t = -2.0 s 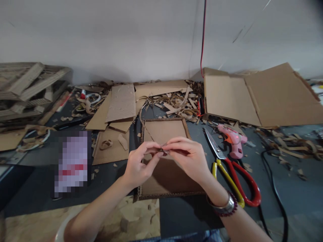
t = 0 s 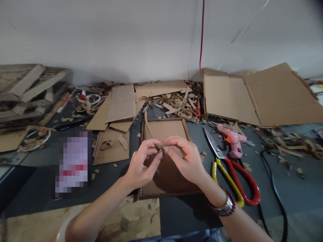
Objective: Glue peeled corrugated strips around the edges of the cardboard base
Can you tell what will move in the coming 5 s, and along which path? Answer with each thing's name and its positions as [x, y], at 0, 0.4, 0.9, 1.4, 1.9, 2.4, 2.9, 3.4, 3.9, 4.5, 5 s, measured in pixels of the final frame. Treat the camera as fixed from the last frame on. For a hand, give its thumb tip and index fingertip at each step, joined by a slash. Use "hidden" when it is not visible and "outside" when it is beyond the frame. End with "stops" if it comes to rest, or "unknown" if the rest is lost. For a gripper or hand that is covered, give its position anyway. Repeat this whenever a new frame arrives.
narrow corrugated cardboard strip: [152, 137] [154, 138] [155, 138] [156, 138] [156, 139] [157, 142] [158, 143] [158, 144] [156, 145] [158, 147] [161, 149]
left hand: [160, 155]/[160, 148] [162, 152]/[158, 161] [163, 154]/[158, 163] [163, 156]/[158, 165] [163, 157]/[159, 166] [164, 158]/[156, 167] [165, 160]/[158, 170] [165, 162]/[158, 172] [165, 158]/[163, 165] [167, 159]/[166, 169] [171, 164]/[168, 174]
right hand: [166, 148]/[164, 148] [166, 148]/[163, 149] [167, 148]/[165, 147] [165, 150]/[163, 151] [165, 151]/[162, 150] [167, 148]/[163, 149] [169, 146]/[165, 147] [170, 146]/[166, 147] [164, 153]/[158, 154] [168, 148]/[162, 150] [169, 146]/[165, 149]

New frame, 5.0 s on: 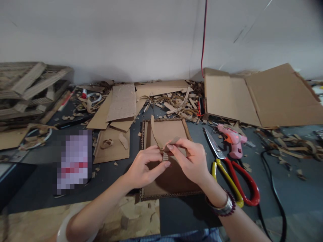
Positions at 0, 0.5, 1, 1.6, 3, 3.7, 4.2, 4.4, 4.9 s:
left hand: [171, 163]/[168, 173] [167, 162]/[163, 174] [166, 158]/[161, 168] [166, 159]/[165, 171] [166, 157]/[164, 167] [165, 152]/[166, 156] [164, 155]/[163, 163] [163, 156]/[162, 164] [168, 154]/[166, 159]
right hand: [169, 145]/[166, 149] [167, 149]/[164, 146] [164, 153]/[159, 157] [165, 149]/[164, 155] [166, 149]/[165, 155] [167, 146]/[165, 150] [166, 151]/[162, 148] [165, 155]/[157, 151] [174, 147]/[170, 130]

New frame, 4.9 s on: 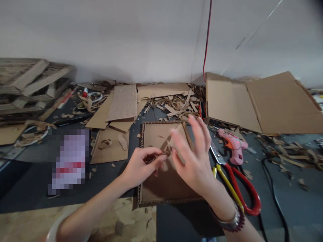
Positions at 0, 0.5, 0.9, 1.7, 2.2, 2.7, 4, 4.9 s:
narrow corrugated cardboard strip: [167, 153] [174, 148] [173, 152] [175, 147] stops
left hand: [168, 156]/[165, 162] [172, 149]/[176, 153] [173, 154]/[176, 160] [175, 150]/[179, 154] [175, 149]/[177, 143] [174, 150]/[178, 148] [175, 153]/[179, 151] [175, 154]/[181, 144]
right hand: [174, 149]/[172, 132] [178, 151]/[165, 143] [177, 154]/[167, 148] [181, 149]/[177, 147] [181, 148]/[178, 147] [180, 149]/[178, 148] [181, 146]/[180, 152] [179, 149]/[181, 148]

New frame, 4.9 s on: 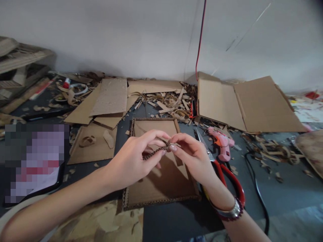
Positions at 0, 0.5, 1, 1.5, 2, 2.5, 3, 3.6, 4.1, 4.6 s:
narrow corrugated cardboard strip: [167, 146] [166, 148] [168, 148] [167, 150] [166, 149] [167, 149] [168, 147] [158, 160] [153, 165] [155, 167]
left hand: [165, 152]/[171, 142] [168, 152]/[168, 139] [167, 153]/[168, 141] [168, 156]/[168, 141] [168, 154]/[165, 140] [166, 153]/[165, 143] [169, 154]/[164, 151] [167, 163]/[170, 161] [159, 168]/[161, 170] [158, 173]/[157, 178]
right hand: [169, 147]/[171, 146] [170, 150]/[168, 150] [171, 148]/[169, 149] [170, 147]/[168, 147] [169, 149]/[166, 150] [170, 148]/[168, 150] [175, 143]/[175, 144] [166, 155]/[161, 157] [156, 161]/[153, 162] [157, 157]/[155, 162]

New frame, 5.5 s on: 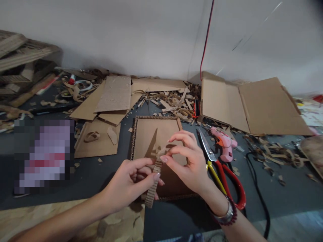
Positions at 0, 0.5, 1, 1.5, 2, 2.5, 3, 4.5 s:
left hand: [162, 174]/[160, 173] [161, 174]/[160, 177] [160, 172]/[158, 180] [161, 174]/[154, 184] [164, 183]/[155, 193] [159, 179]/[154, 186] [159, 173]/[158, 186] [160, 177]/[158, 189]
right hand: [162, 154]/[168, 160] [158, 164]/[152, 166] [159, 160]/[156, 168] [160, 157]/[157, 166] [166, 150]/[163, 156] [159, 162]/[155, 166] [158, 163]/[157, 171] [156, 162]/[155, 167]

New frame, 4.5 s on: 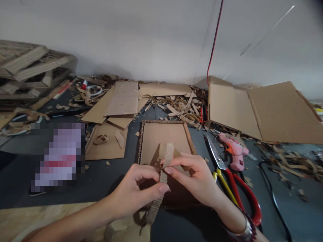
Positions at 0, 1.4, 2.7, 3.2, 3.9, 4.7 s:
left hand: [169, 184]/[166, 195] [169, 177]/[173, 179] [168, 178]/[173, 175] [169, 178]/[171, 178] [170, 178]/[175, 169] [169, 185]/[169, 165]
right hand: [165, 167]/[163, 173] [166, 166]/[167, 169] [167, 165]/[166, 155] [167, 164]/[169, 155] [170, 159]/[168, 165] [169, 168]/[166, 164]

